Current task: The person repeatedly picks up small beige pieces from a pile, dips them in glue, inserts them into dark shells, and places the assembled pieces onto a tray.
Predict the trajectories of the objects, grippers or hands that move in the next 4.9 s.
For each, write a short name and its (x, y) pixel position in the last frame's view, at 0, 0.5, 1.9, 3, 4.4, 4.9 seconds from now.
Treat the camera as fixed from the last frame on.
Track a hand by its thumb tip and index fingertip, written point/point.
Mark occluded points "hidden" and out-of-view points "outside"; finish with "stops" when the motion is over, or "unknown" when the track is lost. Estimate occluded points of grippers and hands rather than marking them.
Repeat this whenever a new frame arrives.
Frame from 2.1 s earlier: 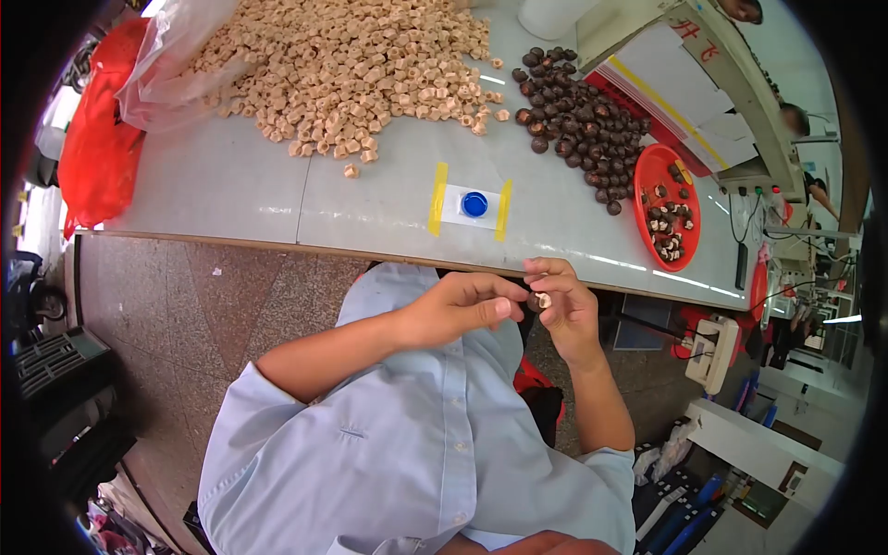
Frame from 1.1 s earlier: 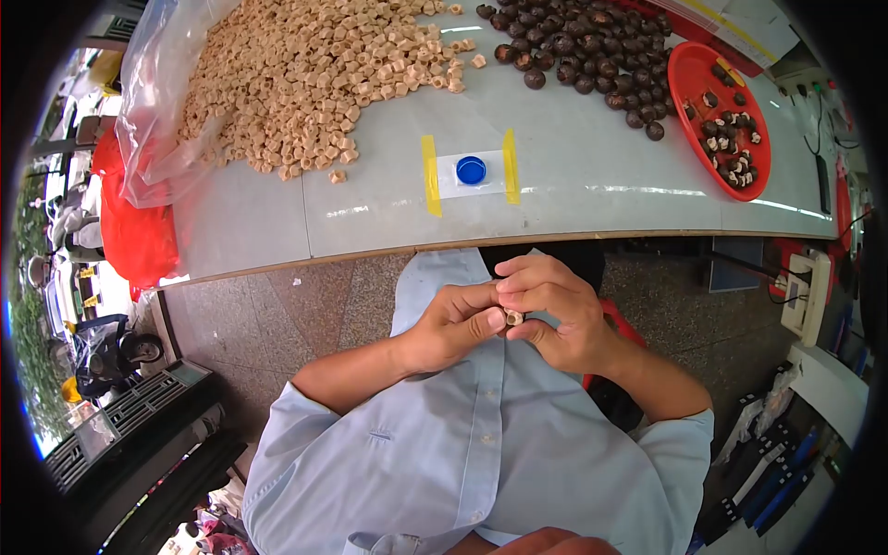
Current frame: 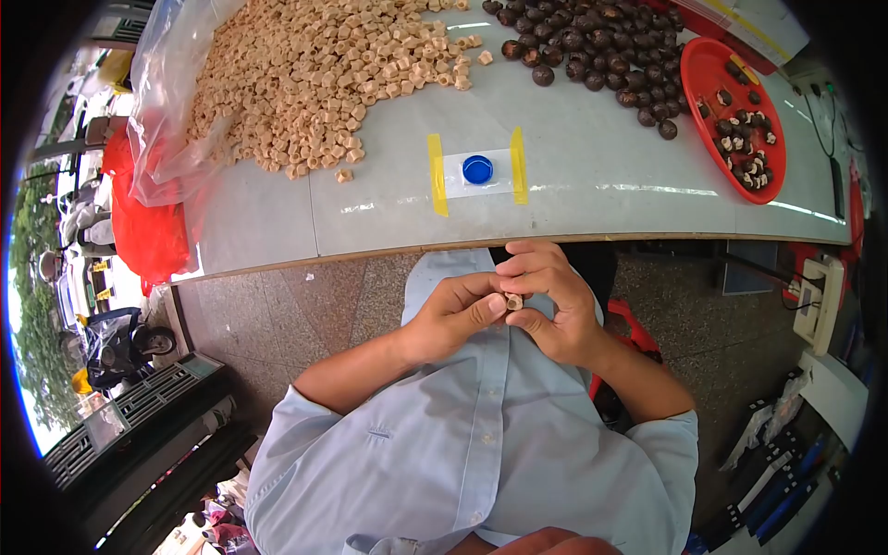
dark shell with beige insert: (512, 301) (513, 305) (514, 323) (522, 299) (505, 286) (634, 245)
left hand: (497, 299)/(525, 289) (500, 304)/(528, 302) (503, 321)/(526, 320) (502, 289)/(530, 297) (487, 289)/(510, 274) (490, 283)/(495, 256)
right hand: (502, 321)/(507, 290) (504, 324)/(511, 290) (505, 342)/(510, 310) (511, 320)/(519, 284) (512, 300)/(487, 268) (626, 258)/(644, 226)

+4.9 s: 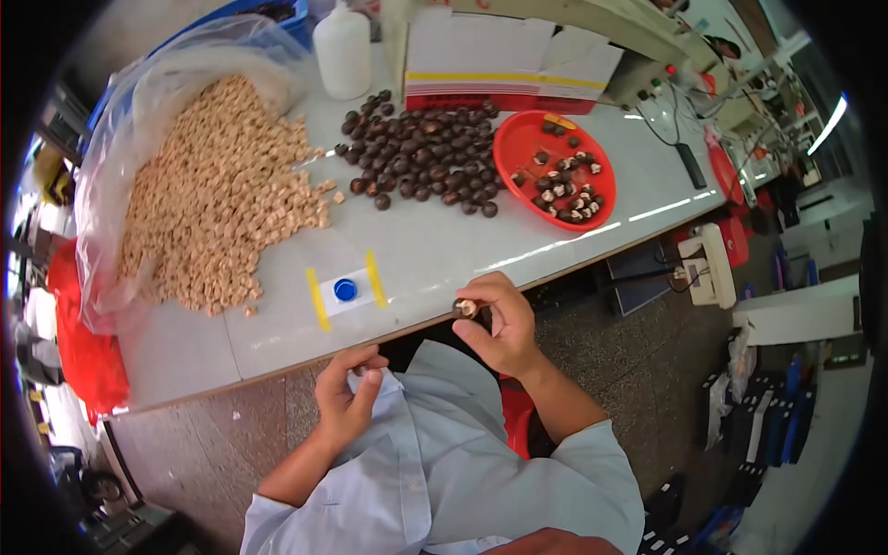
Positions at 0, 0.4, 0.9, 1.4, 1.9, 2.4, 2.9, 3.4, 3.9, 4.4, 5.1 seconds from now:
dark shell with beige insert: (465, 308) (641, 186) hidden hidden hidden hidden hidden hidden hidden hidden hidden
dark round shell: (382, 201) (382, 201) (382, 201) (382, 201) (382, 201) (392, 235) (400, 258) (401, 259) (402, 257) (405, 257) (382, 276)
small beige piece: hidden hidden hidden hidden hidden hidden (294, 291) (297, 290) hidden hidden (375, 276)
left hand: (371, 370)/(370, 349) (272, 319)/(260, 302) (273, 316)/(263, 302) (231, 323)/(223, 309) (277, 289)/(272, 287) (303, 286)/(294, 290) (290, 298)/(292, 288) (292, 297)/(296, 286) (333, 297)/(339, 286) (332, 294)/(337, 285) (366, 283)/(368, 270)
right hand: (463, 320)/(467, 292) (635, 184)/(641, 183) (638, 175)/(644, 169) (604, 197)/(602, 192) (394, 213)/(396, 201) (393, 246)/(389, 227) (402, 270)/(395, 249) (404, 271)/(396, 250) (406, 269)/(397, 247) (408, 270)/(398, 247) (382, 289)/(377, 260)

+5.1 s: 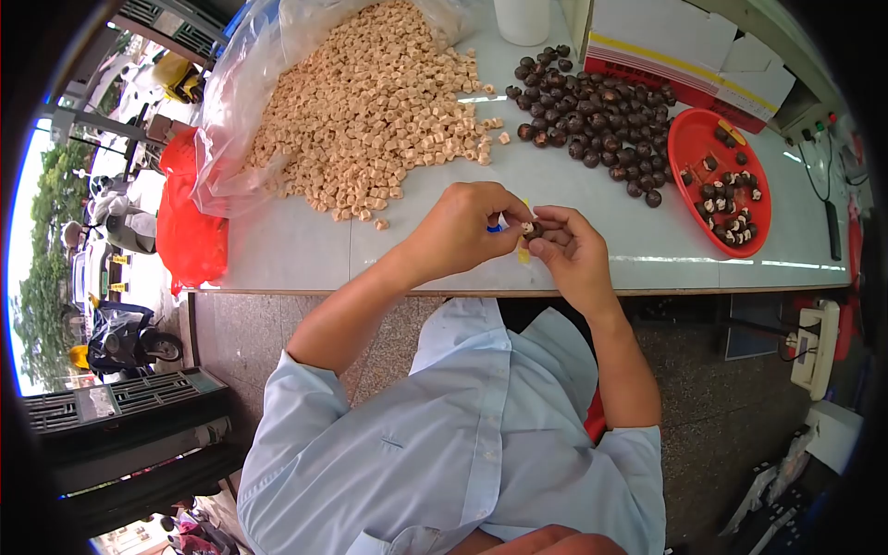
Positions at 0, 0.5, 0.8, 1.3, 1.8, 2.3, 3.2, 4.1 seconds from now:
dark round shell: (533, 230) (558, 226) hidden hidden hidden hidden hidden hidden
dark round shell: hidden hidden hidden hidden (564, 161) (545, 211) (544, 227) (549, 222)
small beige piece: (527, 228) (558, 229) hidden hidden hidden hidden hidden hidden
left hand: (516, 232)/(523, 219) (499, 207)/(500, 191) (405, 188)/(402, 177) (435, 168)/(430, 164) (426, 167)/(429, 166) (434, 184)/(429, 176) (436, 205)/(443, 192) (477, 236)/(487, 227)
right hand: (529, 243)/(532, 212) (555, 234)/(551, 210) (675, 215)/(678, 202) (638, 180)/(644, 164) (561, 170)/(566, 159) (546, 226)/(542, 202) (547, 238)/(540, 217) (548, 235)/(544, 210)

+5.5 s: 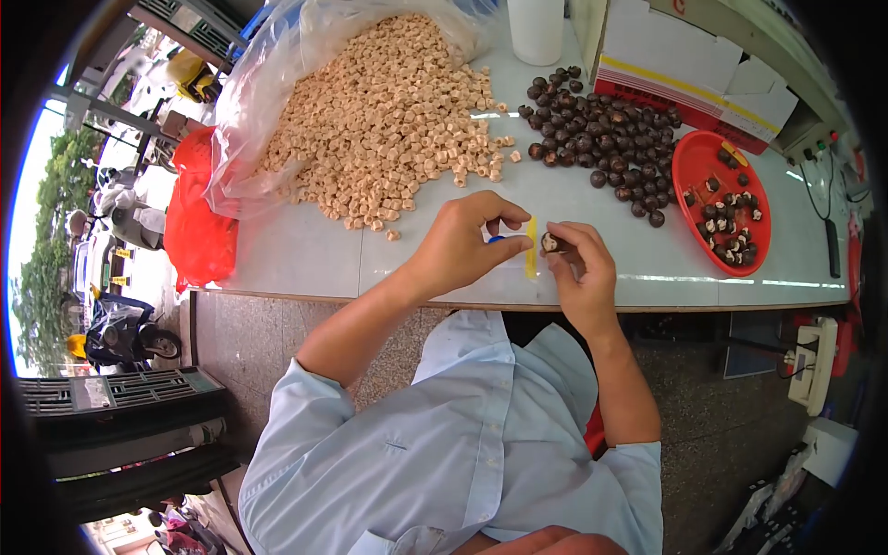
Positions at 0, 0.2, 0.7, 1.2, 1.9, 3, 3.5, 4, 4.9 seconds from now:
dark round shell: hidden hidden hidden (613, 195) (574, 227) (580, 227) (539, 249) (540, 259) (584, 251)
small beige piece: hidden hidden hidden hidden (461, 214) hidden (532, 241) (538, 259) (584, 248)
left hand: (518, 239)/(517, 219) (452, 192)/(447, 177) (473, 194)/(468, 188) (467, 199)/(463, 191) (454, 218)/(457, 210) (486, 247)/(495, 242) (519, 244)/(528, 231) (530, 261)/(538, 250) (471, 217)/(469, 202)
right hand: (550, 255)/(555, 226) (658, 238)/(663, 219) (650, 206)/(663, 193) (611, 203)/(617, 189) (569, 241)/(570, 215) (573, 242)/(575, 212) (536, 262)/(542, 221) (535, 267)/(538, 228) (581, 262)/(572, 242)

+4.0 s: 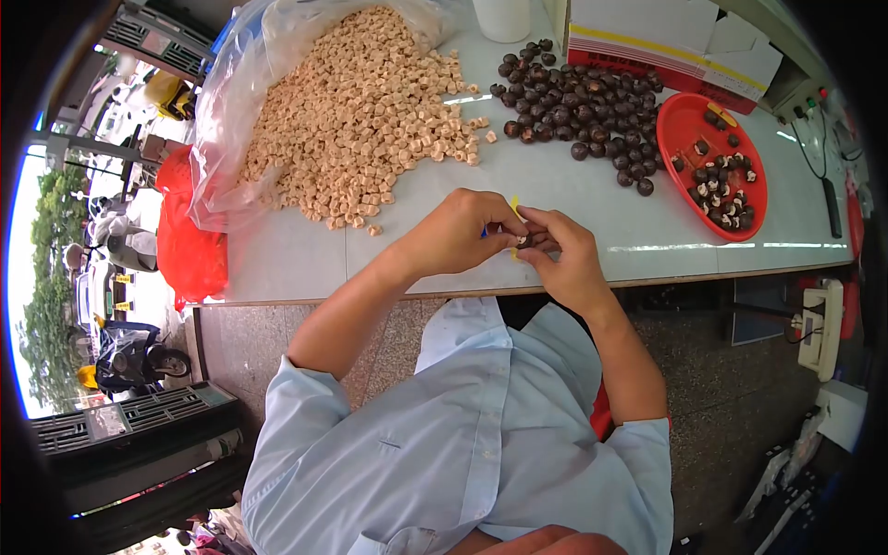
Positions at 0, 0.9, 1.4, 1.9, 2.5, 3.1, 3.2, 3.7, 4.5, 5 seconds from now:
dark round shell: (524, 240) (568, 228) (637, 214) hidden hidden hidden hidden hidden hidden hidden
dark round shell: (624, 179) (624, 179) (624, 179) (624, 179) (620, 178) (590, 187) (579, 197) (549, 216) stops
small beige piece: (522, 240) (568, 225) (635, 211) hidden hidden hidden hidden hidden hidden hidden
left hand: (513, 243)/(520, 231) (447, 204)/(443, 188) (402, 205)/(399, 193) (388, 204)/(383, 194) (399, 213)/(392, 204) (411, 213)/(418, 201) (410, 210)/(417, 200) (415, 212)/(420, 201) (470, 234)/(478, 227) (470, 234)/(478, 225)
right hand: (520, 249)/(518, 208) (565, 240)/(555, 219) (637, 218)/(638, 201) (657, 182)/(667, 167) (611, 186)/(618, 169) (588, 199)/(583, 177) (576, 211)/(568, 187) (545, 231)/(540, 205) stops

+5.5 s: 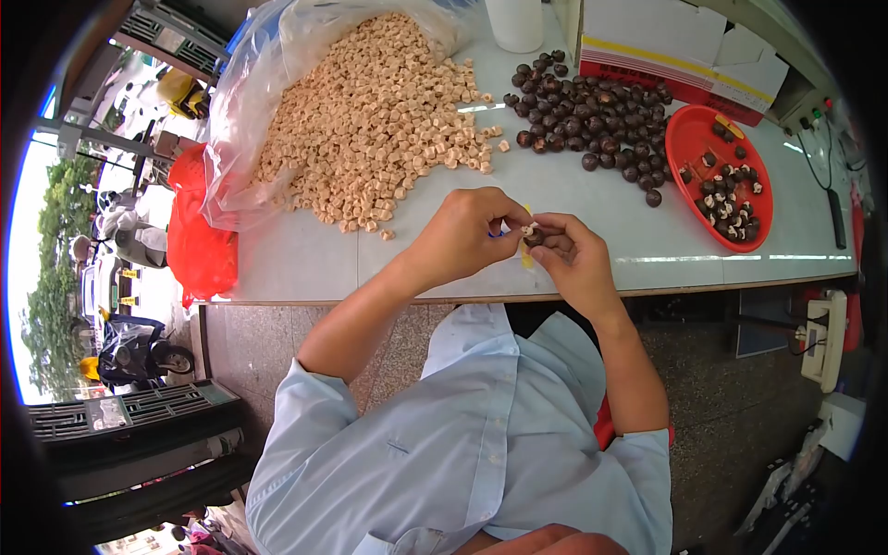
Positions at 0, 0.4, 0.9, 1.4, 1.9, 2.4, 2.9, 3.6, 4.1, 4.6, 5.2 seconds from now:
dark round shell: (534, 237) (537, 243) (718, 207) hidden hidden hidden hidden hidden hidden hidden hidden
dark round shell: (653, 198) (653, 198) (653, 198) (653, 197) (577, 218) (561, 228) (563, 226) (546, 233) (526, 243) (553, 233) hidden
small beige piece: hidden hidden hidden (443, 218) (442, 220) (455, 221) (471, 226) (495, 232) (520, 240) (552, 237) hidden
left hand: (514, 235)/(524, 221) (526, 246)/(531, 232) (384, 227)/(378, 217) (440, 227)/(438, 216) (436, 225)/(442, 216) (449, 229)/(455, 217) (480, 242)/(489, 232) (488, 240)/(497, 227) (511, 246)/(518, 234) (498, 220)/(496, 198) (397, 201)/(388, 190)
right hand: (532, 251)/(533, 219) (533, 254)/(534, 222) (708, 206)/(713, 193) (651, 200)/(661, 190) (577, 232)/(579, 208) (560, 241)/(562, 219) (563, 240)/(564, 215) (545, 249)/(545, 221) (523, 256)/(527, 213) (543, 246)/(542, 214) (726, 196)/(740, 188)

